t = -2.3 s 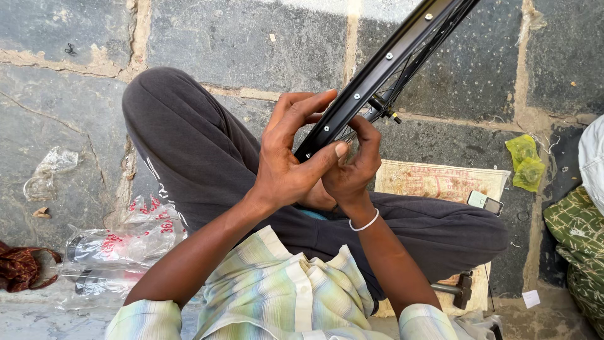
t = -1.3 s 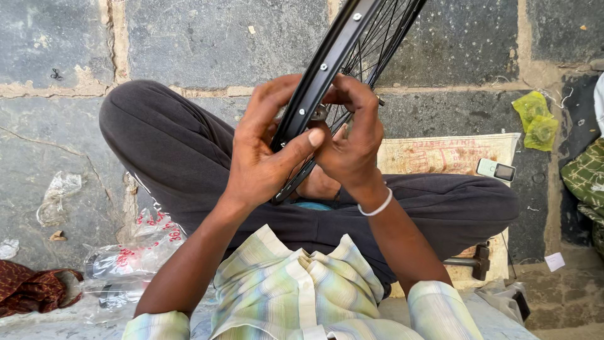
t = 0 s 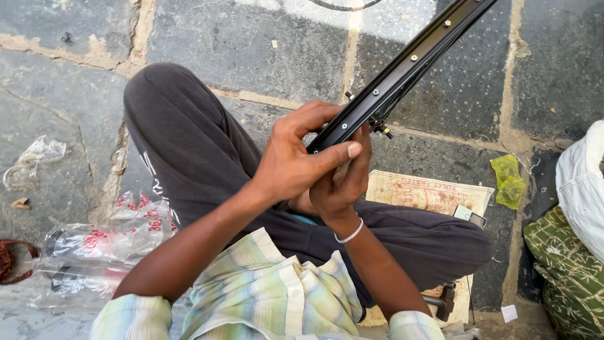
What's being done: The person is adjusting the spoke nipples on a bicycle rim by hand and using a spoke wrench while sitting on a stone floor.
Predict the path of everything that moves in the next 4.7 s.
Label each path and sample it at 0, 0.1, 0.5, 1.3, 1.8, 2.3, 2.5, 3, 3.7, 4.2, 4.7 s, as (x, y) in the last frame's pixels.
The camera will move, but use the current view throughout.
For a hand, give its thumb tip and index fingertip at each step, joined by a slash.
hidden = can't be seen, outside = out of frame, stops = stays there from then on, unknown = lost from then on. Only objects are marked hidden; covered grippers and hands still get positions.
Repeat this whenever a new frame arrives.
black spoked bicycle wheel: (392, 80) (390, 80) (394, 81) (382, 75) (381, 76) (391, 71) (399, 68) (380, 99) (381, 96) (373, 90) (393, 84)
round metal spoke wrench: hidden hidden hidden hidden hidden hidden hidden (325, 128) (327, 125) (330, 128) (351, 141)
left hand: (358, 153)/(355, 117) (357, 152)/(355, 117) (357, 149)/(348, 108) (353, 140)/(336, 117) (358, 141)/(346, 116) (375, 139)/(345, 73) (369, 129)/(361, 87) (327, 152)/(313, 109) (326, 143)/(304, 101) (325, 142)/(302, 110) (338, 149)/(322, 111)
right hand: (335, 139)/(365, 117) (347, 131)/(369, 110) (335, 145)/(371, 125) (341, 136)/(347, 109) (351, 140)/(353, 104) (347, 137)/(360, 116) (361, 120)/(376, 96) (321, 118)/(337, 96) (317, 109)/(327, 94) (333, 137)/(334, 128) (323, 130)/(344, 122)

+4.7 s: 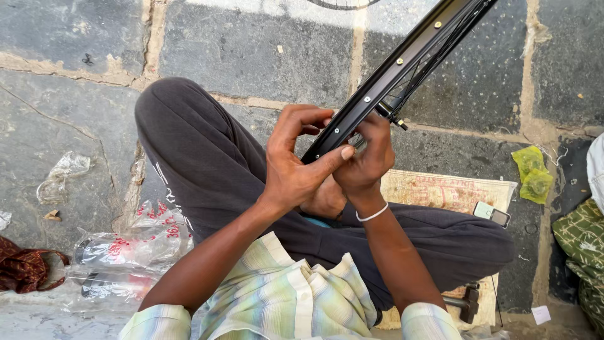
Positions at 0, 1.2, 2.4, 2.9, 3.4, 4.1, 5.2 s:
black spoked bicycle wheel: (394, 80) (390, 81) (386, 91) (385, 100) (382, 100) (383, 99) (376, 100)
round metal spoke wrench: (357, 140) (352, 139) (349, 133) (327, 142) (333, 141) (339, 139) (334, 144)
left hand: (342, 149)/(325, 111) (340, 141)/(323, 109) (335, 124)/(315, 140) (315, 132)/(310, 128) (329, 135)/(334, 127) (319, 129)/(315, 123) (333, 134)/(334, 130)
right hand: (328, 130)/(348, 121) (330, 127)/(353, 117) (344, 139)/(350, 125) (322, 139)/(333, 118) (322, 143)/(337, 136) (330, 136)/(344, 131) (318, 144)/(336, 137)

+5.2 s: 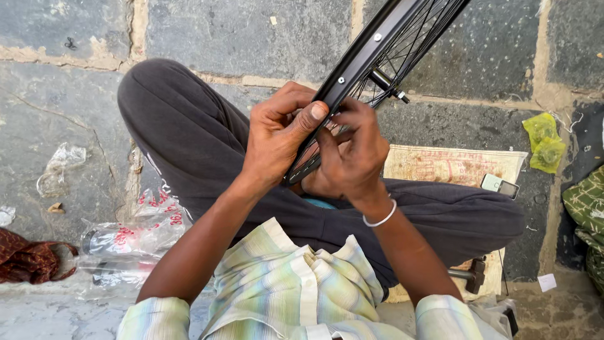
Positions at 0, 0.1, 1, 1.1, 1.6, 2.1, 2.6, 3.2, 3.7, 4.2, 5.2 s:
black spoked bicycle wheel: (379, 71) (379, 68) (384, 56) (384, 59) (381, 59) (384, 53) (391, 52) (364, 85) (368, 89) (367, 88) (372, 85)
round metal spoke wrench: (333, 123) (342, 116) hidden hidden hidden hidden (363, 86) (292, 110) (291, 115) (298, 110) (308, 112)
left hand: (331, 112)/(333, 107) (325, 105)/(322, 95) (329, 105)/(325, 101) (328, 109)/(330, 102) (328, 104)/(332, 101) (314, 122)/(323, 93) (331, 73)/(311, 102) (277, 105)/(273, 105) (283, 112)/(277, 91) (284, 102)/(281, 97) (291, 107)/(290, 92)
right hand: (316, 123)/(335, 114) (328, 108)/(349, 102) (336, 123)/(349, 113) (324, 131)/(338, 116) (321, 127)/(343, 107) (339, 110)/(354, 104) (355, 98)/(376, 79) (303, 119)/(297, 93) (285, 137)/(280, 93) (298, 113)/(307, 81) (307, 111)/(317, 94)

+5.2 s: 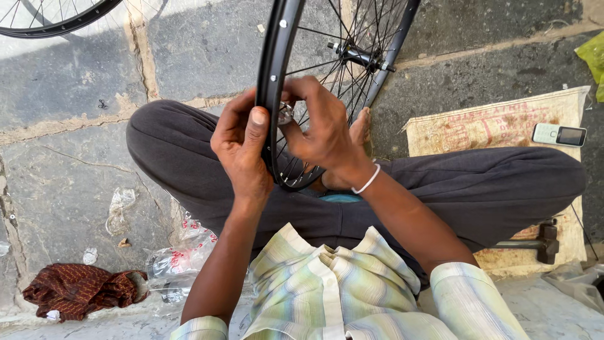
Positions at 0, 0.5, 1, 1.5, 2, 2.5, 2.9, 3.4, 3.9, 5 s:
black spoked bicycle wheel: (335, 68) (327, 63) (323, 58) (319, 51) (317, 51) (328, 49) (335, 54) (330, 54) (322, 51) (329, 48)
round metal spoke wrench: (284, 113) (284, 108) hidden hidden hidden hidden hidden hidden hidden (336, 68)
left hand: (257, 117)/(257, 101) (275, 109)/(284, 104) (268, 103)/(267, 99) (279, 112)/(277, 102) (276, 110)/(276, 102) (290, 108)/(297, 108) (296, 112)/(295, 85) (288, 107)/(284, 99) (290, 127)/(288, 108) (279, 71)/(273, 116)
right hand: (285, 113)/(286, 93) (280, 111)/(288, 104) (288, 103)/(290, 92) (287, 103)/(294, 99) (302, 96)/(307, 77) (321, 119)/(308, 93) (302, 117)/(305, 104) (298, 107)/(308, 96) (322, 116)/(301, 89) (327, 93)/(340, 67)

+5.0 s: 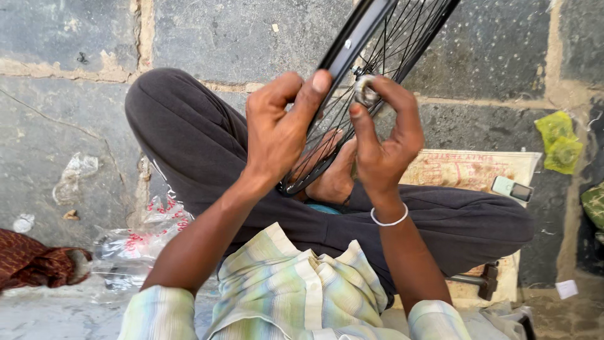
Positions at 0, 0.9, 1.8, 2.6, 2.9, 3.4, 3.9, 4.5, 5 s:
black spoked bicycle wheel: (370, 71) (385, 85) (378, 69) (374, 72) (373, 72) (371, 68) (369, 60) (369, 62) (359, 60)
round metal spoke wrench: (366, 90) (330, 116) (334, 107) (337, 111) (338, 114) (337, 115) (347, 113) (361, 110) (343, 101)
left hand: (319, 78)/(297, 117) (315, 109)/(306, 97) (315, 101)/(320, 99) (338, 109)/(343, 112) (328, 107)/(335, 104) (320, 96)/(315, 99) (324, 103)/(320, 104) (306, 132)/(318, 95) (300, 120)/(304, 99)
right hand: (352, 110)/(369, 90) (324, 113)/(323, 89) (336, 113)/(353, 101) (329, 119)/(341, 115) (324, 116)/(338, 110) (334, 106)/(342, 103) (336, 97)/(341, 84) (344, 134)/(334, 116) (339, 116)/(312, 91)

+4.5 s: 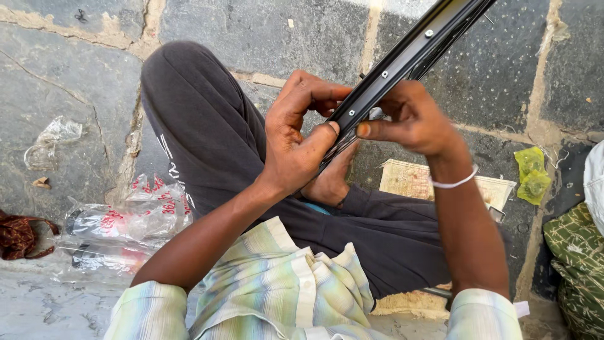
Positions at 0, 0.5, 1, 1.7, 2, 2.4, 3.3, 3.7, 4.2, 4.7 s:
black spoked bicycle wheel: (401, 68) (391, 65) (402, 71) (406, 75) (393, 87) (397, 84) (400, 83) (406, 79) (406, 87) (402, 87)
round metal spoke wrench: (375, 114) (366, 102) (357, 108) (346, 115) (342, 118) (350, 116) hidden hidden hidden hidden
left hand: (325, 127)/(346, 93) (322, 114)/(330, 94) (332, 125)/(358, 96) (356, 139)/(347, 101) (345, 129)/(328, 96) (344, 132)/(332, 93) (360, 144)/(361, 105) (366, 149)/(365, 102) (362, 141)/(354, 95) (366, 144)/(353, 94)
right hand: (355, 135)/(347, 116) (361, 116)/(336, 88) (349, 134)/(370, 115) (351, 113)/(356, 102) (348, 128)/(343, 107) (339, 116)/(345, 110) (342, 127)/(354, 117) (349, 128)/(369, 111) (349, 128)/(374, 106) (351, 127)/(378, 114)

